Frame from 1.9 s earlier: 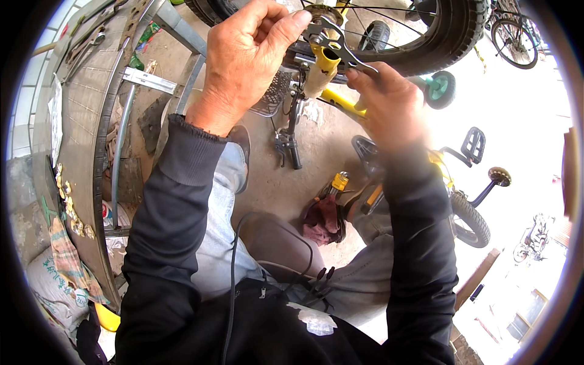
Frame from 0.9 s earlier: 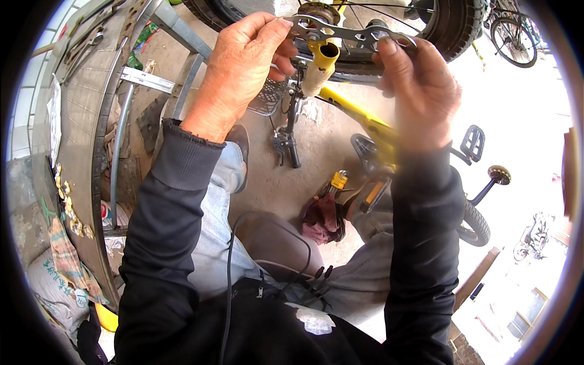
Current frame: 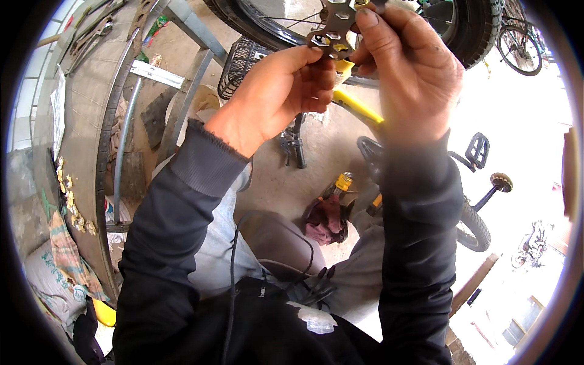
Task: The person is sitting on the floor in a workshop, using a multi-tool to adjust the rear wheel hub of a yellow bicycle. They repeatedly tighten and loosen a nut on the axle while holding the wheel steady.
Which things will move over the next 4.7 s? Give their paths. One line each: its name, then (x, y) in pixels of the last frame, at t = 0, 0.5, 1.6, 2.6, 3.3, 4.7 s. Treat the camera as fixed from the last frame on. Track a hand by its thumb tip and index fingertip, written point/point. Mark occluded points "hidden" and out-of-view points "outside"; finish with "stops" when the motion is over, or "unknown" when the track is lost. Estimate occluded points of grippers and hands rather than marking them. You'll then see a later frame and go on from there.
flat metal multi-hole wrench: (339, 18) (363, 61) (362, 56) (364, 36) (331, 14) (366, 63)
left hand: (313, 50)/(328, 64) (307, 30)/(305, 40) (320, 26)/(310, 20) (303, 25)/(306, 31) (314, 40)/(327, 60) (316, 29)/(309, 33)
right hand: (360, 23)/(363, 7) (378, 83)/(385, 74) (359, 73)/(365, 73) (389, 59)/(395, 53) (366, 26)/(374, 8) (373, 86)/(379, 78)

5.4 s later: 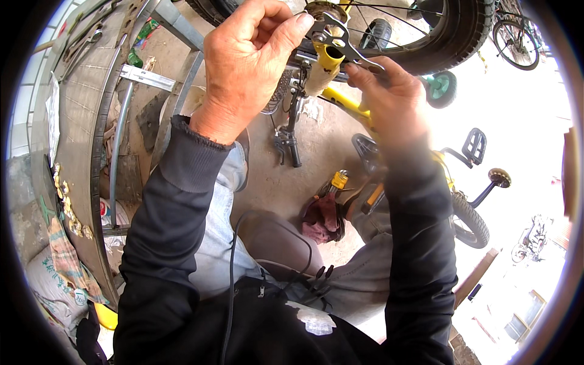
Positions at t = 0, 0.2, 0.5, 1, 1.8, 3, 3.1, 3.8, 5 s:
flat metal multi-hole wrench: (349, 51) (350, 51) (352, 52) (341, 19) (339, 23) (347, 54) (347, 54) (351, 49) (349, 46)
left hand: (304, 25)/(294, 20) (303, 21)/(294, 14) (300, 19)/(296, 13) (286, 29)/(295, 32) (283, 37)/(294, 45) (309, 25)/(303, 14) (308, 24)/(303, 13) (303, 22)/(299, 27) (279, 34)/(291, 50)
right hand: (347, 70)/(355, 69) (348, 72)/(356, 70) (353, 71)/(363, 68) (387, 36)/(390, 26) (377, 34)/(378, 26) (345, 71)/(349, 74) (345, 71)/(350, 74) (359, 67)/(369, 66) (372, 59)/(377, 54)

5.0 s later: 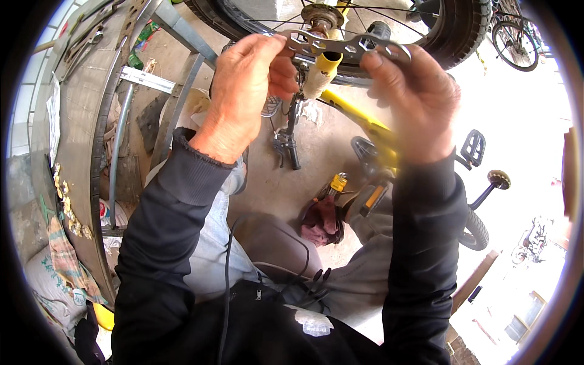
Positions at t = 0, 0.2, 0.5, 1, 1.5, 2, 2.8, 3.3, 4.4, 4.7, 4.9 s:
left hand: (277, 36)/(289, 52) (288, 21)/(287, 33) (294, 21)/(287, 24) (306, 27)/(299, 24) (308, 24)/(307, 18) (305, 27)/(304, 19) (295, 37)/(294, 26) (293, 40)/(293, 32) (291, 32)/(292, 30) (292, 26)/(294, 28) (292, 26)/(295, 28)
right hand: (369, 60)/(374, 55) (365, 72)/(368, 70) (354, 71)/(356, 73) (352, 76)/(355, 76) (344, 75)/(348, 81) (346, 76)/(356, 83) (351, 73)/(362, 74) (371, 64)/(385, 62) (375, 63)/(392, 63) stops

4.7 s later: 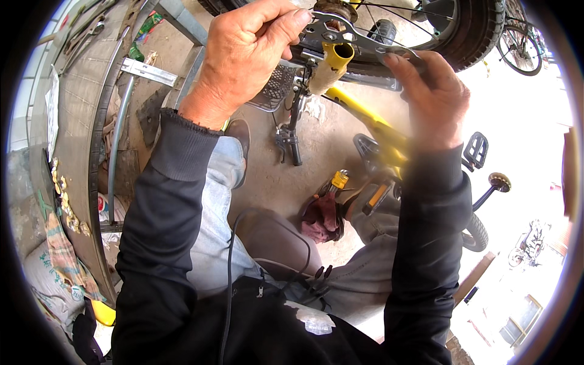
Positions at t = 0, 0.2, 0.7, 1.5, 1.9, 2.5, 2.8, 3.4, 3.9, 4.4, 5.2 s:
flat metal multi-hole wrench: (363, 42) (364, 42) (365, 38) (334, 6) (317, 7) (363, 27) (366, 35) (364, 43) (362, 48) (359, 50) (361, 46)
left hand: (303, 20)/(304, 22) (302, 20)/(304, 23) (301, 21)/(302, 28) (303, 34)/(316, 48) (308, 38)/(319, 51) (298, 24)/(301, 34) (304, 17)/(302, 21) (302, 20)/(300, 12) (298, 18)/(299, 11) (312, 19)/(310, 11) (304, 19)/(301, 15)
right hand: (387, 60)/(401, 61) (387, 59)/(402, 61) (390, 56)/(405, 57) (379, 29)/(380, 18) (335, 10)/outside (391, 43)/(395, 35) (400, 57)/(397, 53) (397, 70)/(402, 68) (393, 83)/(403, 82) (379, 81)/(385, 84) (389, 73)/(394, 73)

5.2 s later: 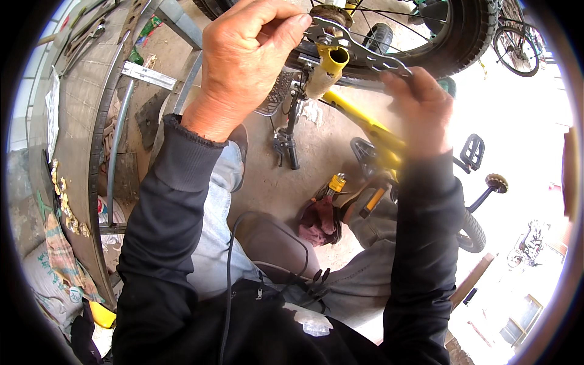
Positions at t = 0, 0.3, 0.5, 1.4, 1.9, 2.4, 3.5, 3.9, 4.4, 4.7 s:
flat metal multi-hole wrench: (358, 51) (344, 24) (341, 18) (318, 19) (358, 59) (355, 56) (355, 54) (355, 45) (332, 31) (341, 39)
left hand: (302, 25)/(299, 21) (295, 32)/(299, 36) (301, 37)/(308, 42) (299, 45)/(307, 54) (297, 28)/(300, 29) (302, 29)/(303, 21) (311, 14)/(304, 17) (295, 22)/(296, 25) (293, 34)/(305, 41) (313, 59)/(329, 64)
right hand: (385, 77)/(390, 77) (386, 56)/(394, 44) (386, 23)/(387, 11) (340, 9)/(337, 10) (371, 75)/(372, 66) (359, 74)/(362, 67) (355, 69)/(364, 72) (368, 53)/(382, 49) (349, 7)/outside (271, 43)/(288, 31)

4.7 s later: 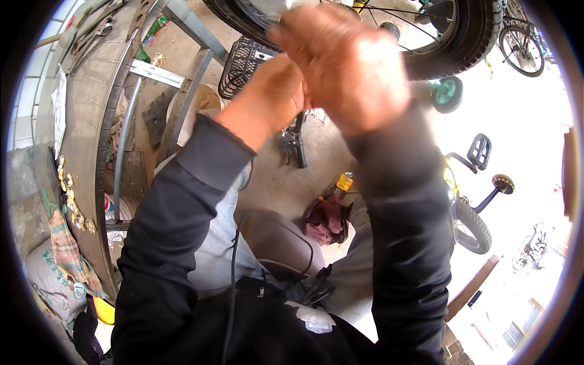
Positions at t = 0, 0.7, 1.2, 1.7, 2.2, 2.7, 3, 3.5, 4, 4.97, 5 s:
flat metal multi-hole wrench: (351, 37) (369, 54) (366, 54) (368, 54) (368, 52) (366, 33) (347, 20) (316, 41) (365, 39) (365, 57) (364, 57)
left hand: (323, 57)/(338, 62) (306, 34)/(308, 34) (313, 24)/(312, 17) (322, 24)/(322, 15) (317, 27)/(319, 12) (306, 25)/(308, 26) (305, 34)/(318, 42) (319, 51)/(334, 67) (302, 25)/(304, 31) (320, 28)/(317, 17) (320, 29)/(317, 18)
right hand: (282, 40)/(299, 28) (395, 72)/(399, 67) (382, 77)/(387, 74) (381, 79)/(389, 74) (379, 72)/(386, 72) (397, 31)/(402, 19) (370, 1)/outside outside (399, 45)/(402, 38) (375, 77)/(382, 71) (375, 77)/(383, 70)

